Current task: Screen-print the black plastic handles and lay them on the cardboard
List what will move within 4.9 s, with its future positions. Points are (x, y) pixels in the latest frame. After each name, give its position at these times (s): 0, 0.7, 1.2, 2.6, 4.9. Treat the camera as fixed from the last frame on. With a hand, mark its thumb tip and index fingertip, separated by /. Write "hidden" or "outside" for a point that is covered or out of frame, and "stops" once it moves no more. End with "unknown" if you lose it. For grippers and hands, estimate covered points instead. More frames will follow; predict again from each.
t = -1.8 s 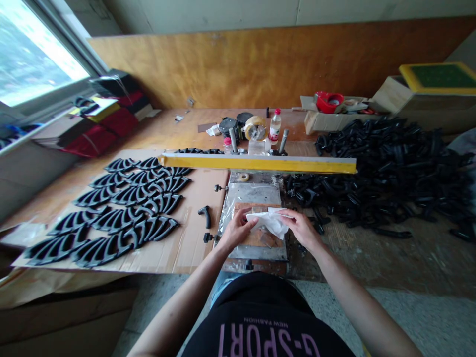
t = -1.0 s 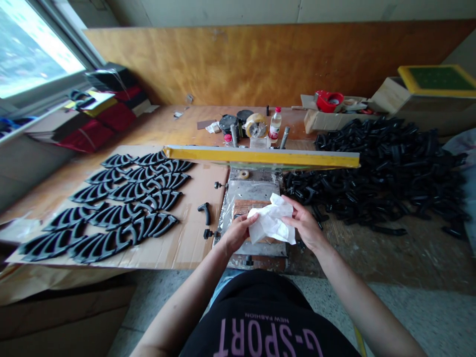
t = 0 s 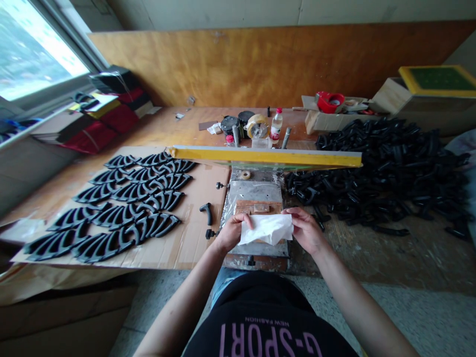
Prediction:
white tissue: (266, 229) (257, 226) (261, 228) (264, 221) (279, 214)
clear plastic bottle with pink cap: (230, 141) (230, 141) (230, 141) (230, 141) (201, 187)
left hand: (253, 225)/(250, 229) (241, 224)/(249, 226) (243, 226)/(252, 228) (260, 215)/(260, 215) (206, 198)/(199, 192)
right hand: (290, 217)/(287, 211) (277, 218)/(276, 213) (279, 216)/(282, 218) (268, 221)/(266, 211) (285, 207)/(282, 205)

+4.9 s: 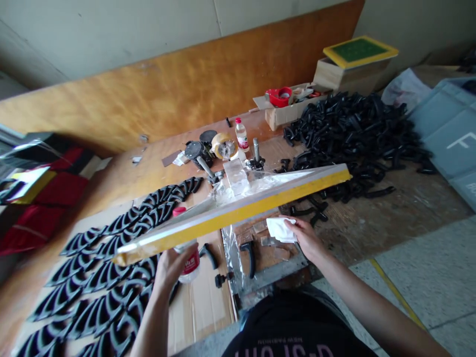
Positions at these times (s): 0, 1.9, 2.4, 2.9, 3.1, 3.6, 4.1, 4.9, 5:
white tissue: (281, 230) (275, 245) (275, 238) (275, 232) (252, 237) (252, 243) (255, 253) (240, 159) (240, 159)
clear plastic bottle with pink cap: (186, 248) hidden (202, 178) stops
black plastic handle: (251, 256) (251, 256) (251, 256) (251, 256) (247, 254) (245, 268) (244, 261) hidden hidden
right hand: (284, 222)/(280, 218) (273, 231)/(271, 226) unknown

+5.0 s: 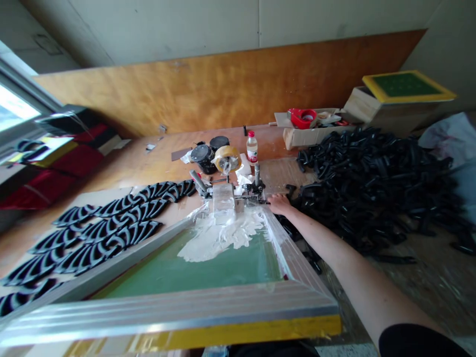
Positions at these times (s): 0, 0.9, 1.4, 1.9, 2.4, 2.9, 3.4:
yellow-edged screen printing frame: (212, 260) (211, 234) (233, 228) (222, 289) (236, 271) (234, 275) (217, 223)
ink-covered squeegee: (224, 203) (224, 203) (224, 203) (224, 203) (226, 304) (222, 291) hidden
black plastic handle: hidden (277, 276) (229, 283) hidden hidden hidden (141, 309)
left hand: (208, 308)/(212, 305) (269, 279)/(274, 263) (181, 279)/(186, 268) (143, 291)/(174, 278) (195, 293)/(197, 271) (192, 296)/(194, 272) (121, 253)/(152, 242)
right hand: (267, 205)/(268, 203) (315, 219)/(312, 213) (244, 277)/(233, 277) unknown

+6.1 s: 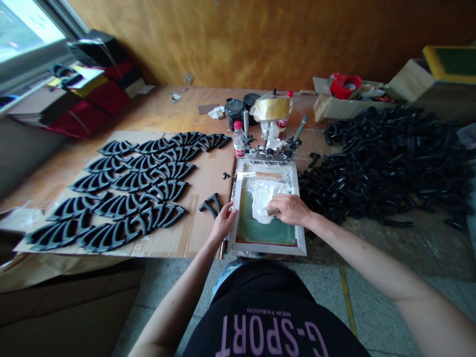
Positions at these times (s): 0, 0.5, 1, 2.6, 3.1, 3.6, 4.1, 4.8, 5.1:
yellow-edged screen printing frame: (267, 206) (271, 208) (280, 157) (271, 207) (266, 206) (267, 206) (278, 174) (283, 151) (283, 151)
ink-covered squeegee: (272, 209) (269, 170) hidden (269, 172) (267, 205) (271, 216) (273, 152) stops
black plastic handle: hidden hidden (269, 207) (205, 214) stops
black plastic handle: hidden hidden hidden hidden hidden hidden (272, 209) (197, 225) (201, 222)
left hand: (238, 211)/(235, 205) (233, 202)/(231, 195) (236, 178)/(244, 181) (230, 201)/(233, 196) (237, 213)/(233, 204) (237, 212)/(233, 205) (210, 161)/(231, 163) (204, 219)/(211, 226) (207, 215)/(209, 228)
right hand: (275, 212)/(272, 215) (273, 173)/(271, 156) (274, 208)/(278, 210) (300, 188)/(301, 186) (274, 206)/(270, 207) (270, 215)/(267, 214) (299, 179)/(299, 184) (298, 196)/(307, 194) (304, 196)/(306, 189)

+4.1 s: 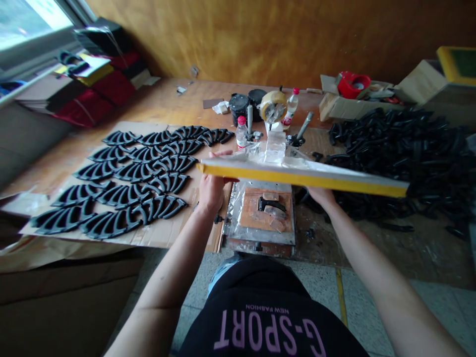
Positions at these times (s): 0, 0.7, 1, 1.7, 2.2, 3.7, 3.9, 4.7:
yellow-edged screen printing frame: (279, 171) (286, 149) (286, 149) (272, 203) (267, 203) (286, 150) stops
ink-covered squeegee: (275, 148) (275, 148) (275, 148) (275, 148) (267, 207) hidden hidden hidden
black plastic handle: (271, 205) (197, 218) stops
black plastic handle: hidden (306, 189) (307, 190) hidden hidden (239, 219) (195, 226) (195, 224)
black plastic handle: hidden hidden hidden hidden hidden hidden (306, 194) (265, 205)
left hand: (212, 153)/(232, 157) (204, 212)/(210, 220) (207, 209)/(208, 221) (227, 188)/(234, 186) (236, 207)/(231, 198) (244, 216)/(251, 222) (201, 220)/(211, 225) (203, 223)/(201, 222)
right hand: (300, 177)/(300, 182) (299, 194)/(308, 193) (305, 195)/(307, 188) (302, 187)/(297, 187) (274, 206)/(269, 207) (260, 219)/(260, 222) (302, 204)/(301, 209) (267, 204)/(261, 202)

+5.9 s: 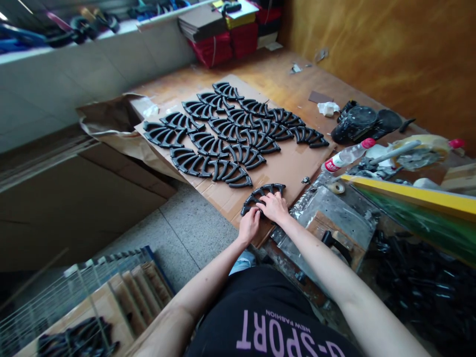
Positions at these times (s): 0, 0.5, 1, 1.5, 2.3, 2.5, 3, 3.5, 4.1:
black plastic handle: (280, 189) (280, 189) (280, 191) (279, 190) (279, 189) (280, 188) (314, 157) (316, 154) (337, 160)
black plastic handle: (272, 189) (272, 189) (272, 191) (272, 190) (272, 188) (273, 187) (308, 152) (311, 148) (331, 156)
black plastic handle: (264, 192) (264, 192) (264, 192) (265, 191) (266, 189) (267, 188) (302, 147) (305, 144) (324, 153)
black plastic handle: (256, 197) (256, 197) (256, 196) (256, 196) (257, 194) (258, 193) (293, 146) (296, 143) (304, 148)
black plastic handle: (248, 204) (248, 205) (248, 203) (248, 202) (250, 202) (250, 200) (285, 146) (288, 143) (298, 147)
left hand: (259, 212)/(260, 210) (257, 211)/(256, 207) (260, 214)/(256, 205) (260, 215)/(256, 208) (258, 212)/(252, 207) (257, 213)/(253, 206) (262, 211)/(266, 203) (260, 213)/(264, 205) (269, 202)/(267, 197)
right hand: (258, 203)/(261, 201) (258, 212)/(261, 204) (260, 211)/(262, 204) (256, 213)/(261, 203) (256, 212)/(260, 202) (254, 211)/(260, 202) (285, 154)/(295, 153) (286, 149)/(296, 150) (340, 234)/(339, 225)

